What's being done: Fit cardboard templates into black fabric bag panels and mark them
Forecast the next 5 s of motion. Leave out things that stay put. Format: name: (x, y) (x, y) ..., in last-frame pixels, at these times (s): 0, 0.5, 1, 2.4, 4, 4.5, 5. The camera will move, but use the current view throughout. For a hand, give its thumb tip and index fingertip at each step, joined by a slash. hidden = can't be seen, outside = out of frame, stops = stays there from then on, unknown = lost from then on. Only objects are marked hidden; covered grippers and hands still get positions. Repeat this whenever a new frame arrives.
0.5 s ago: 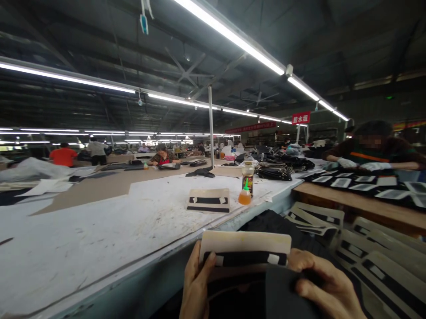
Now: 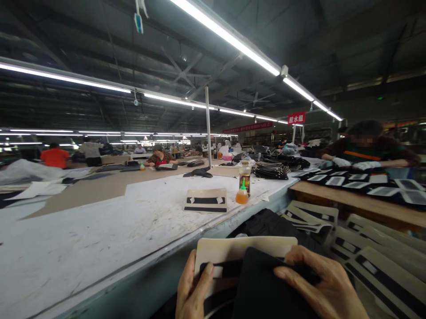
beige cardboard template with black strips: (240, 269) (241, 273) (269, 291) (266, 291) (288, 293) (289, 294) (279, 291)
black fabric bag panel: (273, 288) (282, 293) hidden outside outside outside outside
left hand: (205, 258)/(197, 249) (199, 261)/(196, 251) (243, 271)/(238, 268) (265, 299)/(263, 311) (270, 288)/(268, 310) (270, 288)/(268, 308) (262, 278)/(250, 294)
right hand: (272, 263)/(286, 277) (287, 268)/(299, 288) unknown

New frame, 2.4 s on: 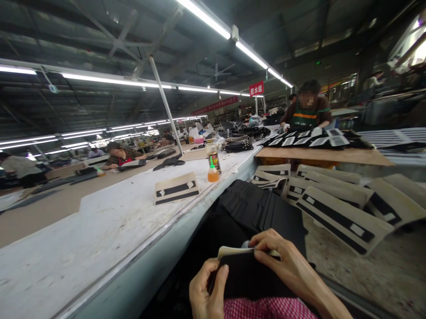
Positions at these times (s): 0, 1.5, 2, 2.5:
black fabric bag panel: (253, 276) (240, 282) stops
left hand: (226, 263)/(228, 271) (220, 257)/(220, 277) (221, 256)/(220, 275) (214, 251)/(204, 269)

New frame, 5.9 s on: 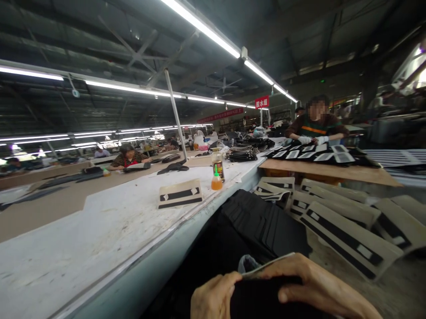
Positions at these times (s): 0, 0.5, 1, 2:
beige cardboard template with black strips: (265, 267) (244, 246) (253, 249) (261, 244)
black fabric bag panel: (266, 300) (252, 284) (248, 284) (257, 281)
right hand: (277, 301)/(257, 284) (273, 257)/(275, 266) (280, 246)/(266, 239) (285, 242)/(282, 239)

